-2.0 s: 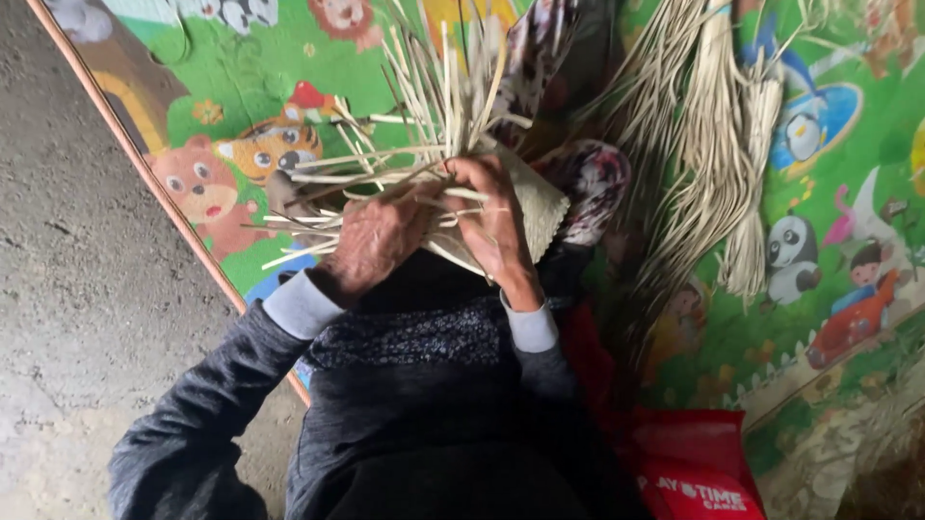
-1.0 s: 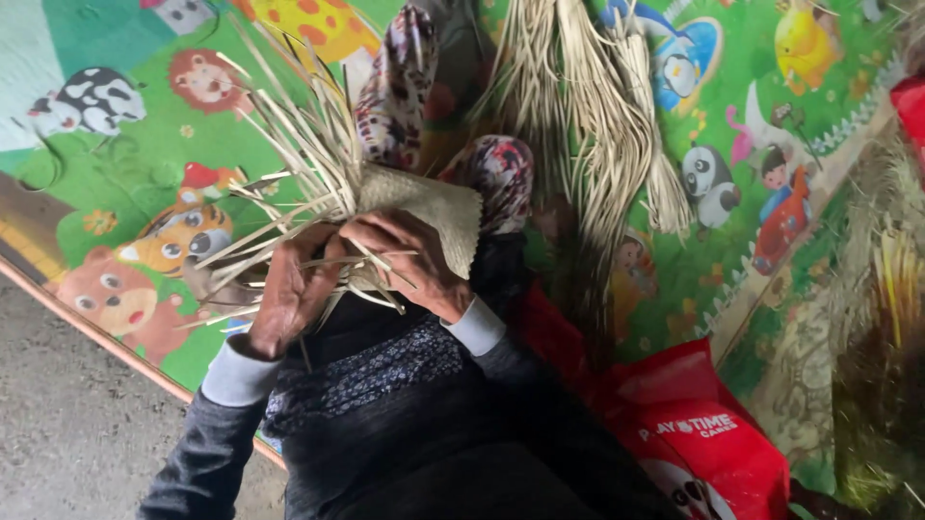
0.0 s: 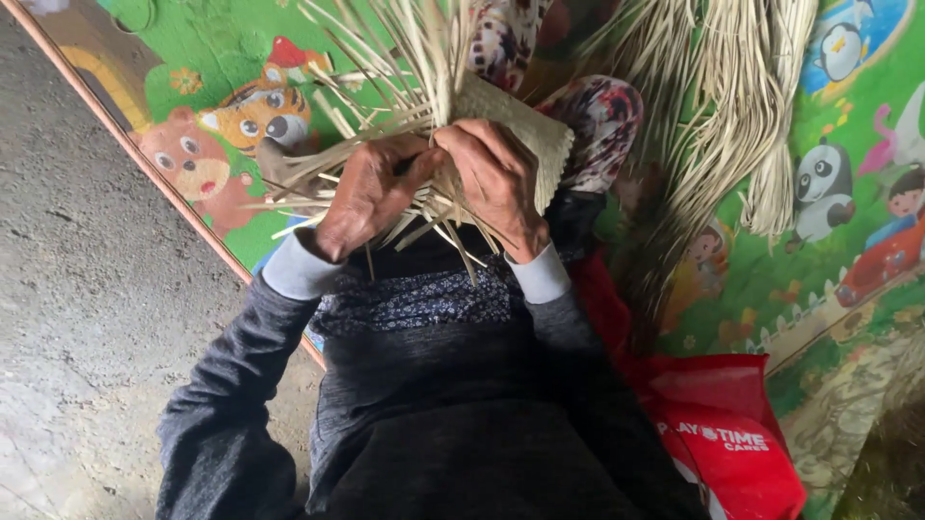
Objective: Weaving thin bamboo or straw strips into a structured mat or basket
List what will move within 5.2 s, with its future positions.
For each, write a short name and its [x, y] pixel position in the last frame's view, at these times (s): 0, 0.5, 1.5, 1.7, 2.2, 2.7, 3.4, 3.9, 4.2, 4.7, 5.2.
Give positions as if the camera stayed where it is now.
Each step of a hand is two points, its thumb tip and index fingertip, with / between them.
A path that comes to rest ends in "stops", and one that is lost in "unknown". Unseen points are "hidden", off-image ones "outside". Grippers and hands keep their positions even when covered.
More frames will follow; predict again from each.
partly woven straw basket: [494, 137] [503, 138] [481, 131] [475, 131] [473, 137] [481, 137] [470, 142] [476, 145] [469, 143] [468, 152] [482, 164]
left hand: [438, 157]/[432, 180] [438, 160]/[439, 152] [405, 141]/[410, 159] [410, 148]/[406, 152] [413, 144]/[405, 149] [393, 146]/[393, 156] [421, 150]/[407, 143] [421, 155]/[405, 147] [406, 167]/[401, 158] [416, 175]/[399, 150] [429, 166]/[410, 163]
right hand: [439, 136]/[431, 132] [446, 147]/[425, 125] [423, 181]/[416, 170] [428, 184]/[414, 176] [436, 281]/[412, 261] [419, 254]/[410, 248] [416, 167]/[407, 138] [423, 173]/[409, 126] [420, 176]/[393, 132] [437, 198]/[414, 136] [435, 156]/[431, 148]

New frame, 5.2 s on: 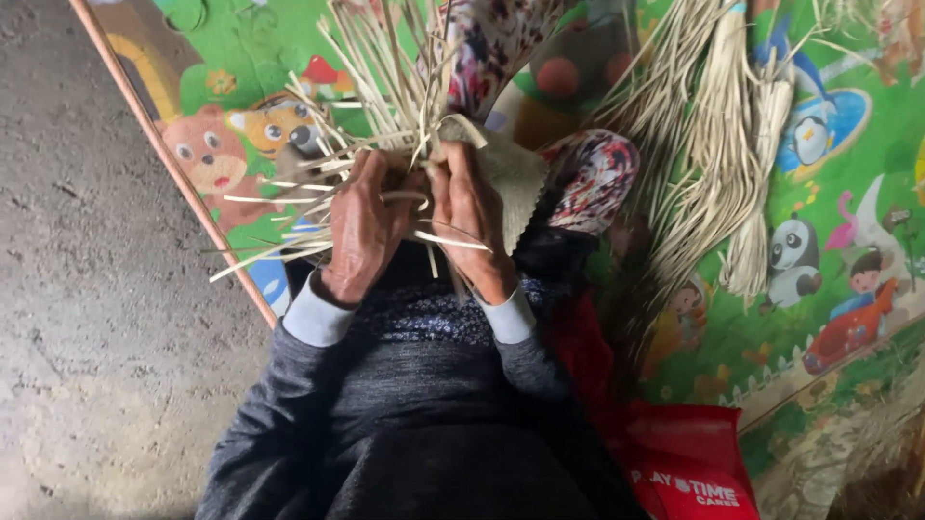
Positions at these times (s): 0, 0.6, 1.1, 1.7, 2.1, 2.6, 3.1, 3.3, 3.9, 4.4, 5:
partly woven straw basket: [477, 181] [480, 175] [467, 176] [465, 168] [464, 170] [454, 174] [454, 178] [460, 184] [460, 176] [468, 170] [460, 179]
left hand: [427, 177]/[409, 172] [422, 181]/[404, 180] [418, 164]/[398, 183] [387, 187]/[397, 170] [404, 168]/[404, 162] [409, 162]/[425, 159] [400, 169]/[423, 163] [392, 171]/[414, 162] [402, 182]/[399, 181] [393, 174]/[403, 180] [408, 184]/[411, 185]
right hand: [435, 168]/[432, 160] [409, 208]/[414, 200] [444, 194]/[427, 176] [429, 185]/[420, 160] [415, 171]/[406, 169] [419, 160]/[407, 150] [407, 159]/[400, 159] [402, 165]/[397, 167] [401, 162]/[393, 158] [406, 186]/[399, 179] [412, 156]/[398, 156]

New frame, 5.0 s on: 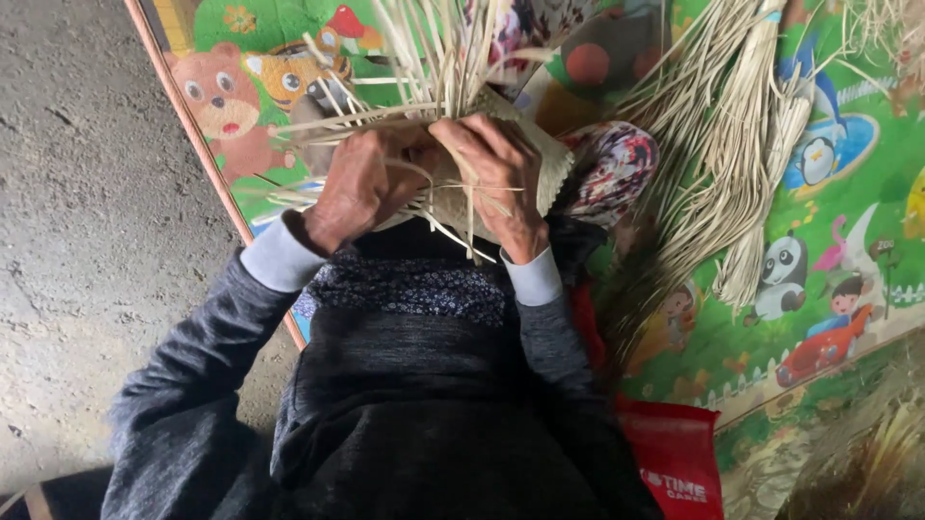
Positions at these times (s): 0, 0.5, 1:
left hand: [432, 161]/[434, 163] [440, 152]/[438, 154] [436, 158]/[441, 143]
right hand: [446, 132]/[430, 130] [449, 143]/[441, 135] [451, 154]/[452, 148]

